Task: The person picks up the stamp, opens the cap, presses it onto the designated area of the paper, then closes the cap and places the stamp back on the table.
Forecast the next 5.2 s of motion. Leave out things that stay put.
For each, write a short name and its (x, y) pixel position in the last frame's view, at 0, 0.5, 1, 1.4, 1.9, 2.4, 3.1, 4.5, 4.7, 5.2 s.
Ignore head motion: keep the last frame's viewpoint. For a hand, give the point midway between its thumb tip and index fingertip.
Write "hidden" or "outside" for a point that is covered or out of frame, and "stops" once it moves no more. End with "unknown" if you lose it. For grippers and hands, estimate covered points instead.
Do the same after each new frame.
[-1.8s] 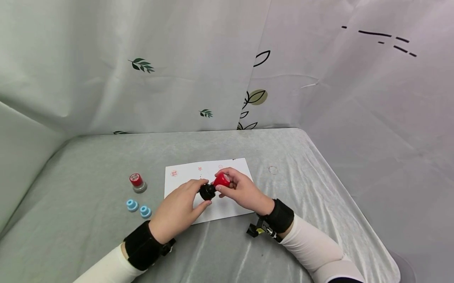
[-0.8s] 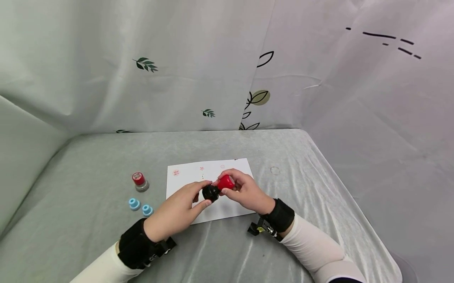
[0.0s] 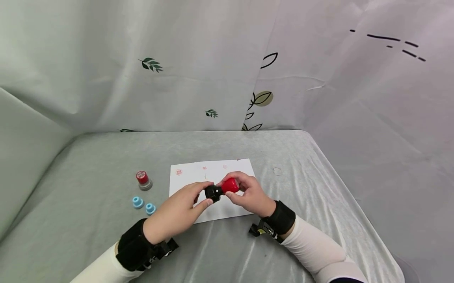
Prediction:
stamp with red knob and black base: (224, 188) (227, 185) (224, 186) (226, 188) (228, 191) (246, 173) (239, 176) (242, 175) (242, 174) (245, 171)
round black stamp cap: (209, 193) (213, 192) (209, 193) (210, 195) (210, 196) (194, 182) (192, 183) (122, 193) stops
left hand: (209, 194) (212, 193) (211, 197) (212, 200) (213, 204) (200, 190) (193, 189) (118, 192) (118, 195) (116, 180)
right hand: (221, 189) (223, 186) (218, 184) (218, 192) (219, 195) (235, 178) (233, 178) (235, 176) (236, 176) (237, 173)

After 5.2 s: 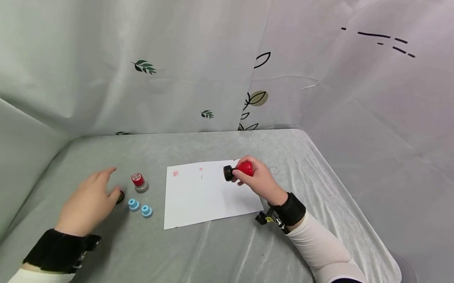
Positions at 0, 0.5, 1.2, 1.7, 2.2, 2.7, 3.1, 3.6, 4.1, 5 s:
stamp with red knob and black base: (239, 171) (243, 167) (245, 164) (243, 164) (242, 160) (241, 160) (240, 161) (241, 160) (243, 159) (249, 160)
left hand: (111, 182) (185, 193) (200, 214) stops
right hand: (232, 172) (236, 168) (238, 165) (237, 165) (237, 161) (235, 161) (233, 161) (234, 159) (237, 160) (246, 155)

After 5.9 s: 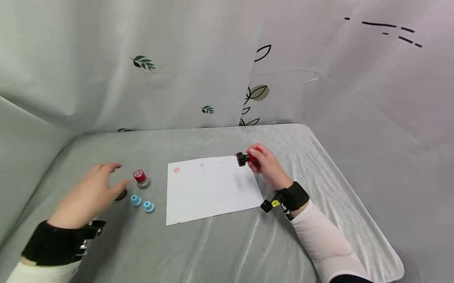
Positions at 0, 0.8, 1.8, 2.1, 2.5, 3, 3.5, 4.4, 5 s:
stamp with red knob and black base: (250, 157) (252, 157) (239, 172) (236, 177) (231, 181) (230, 183) (231, 183) (231, 181) (220, 185)
round black stamp cap: (121, 195) (121, 193) (188, 178) (211, 185) (214, 190) (218, 191) (219, 191) (219, 190) (210, 194)
left hand: (120, 176) (114, 198) (185, 180) (209, 185) (212, 184) (214, 186) (215, 187) (219, 189) (211, 194)
right hand: (245, 153) (249, 152) (233, 169) (229, 176) (226, 179) (223, 183) stops

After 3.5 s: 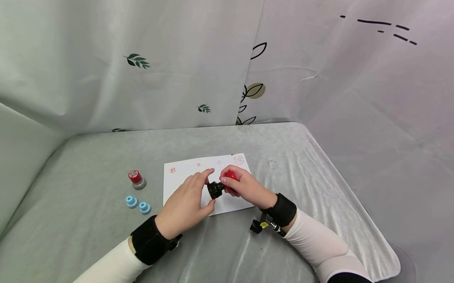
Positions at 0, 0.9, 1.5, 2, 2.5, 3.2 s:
stamp with red knob and black base: (225, 182) (225, 181) (214, 184) (153, 175) (108, 183) (115, 187)
round black stamp cap: (213, 191) (213, 189) (204, 194) (146, 187) (109, 193) (118, 197)
left hand: (209, 187) (213, 189) (205, 194) (144, 185) (103, 193) (110, 199)
right hand: (217, 183) (217, 180) (215, 181) (220, 174) (224, 170) (228, 164)

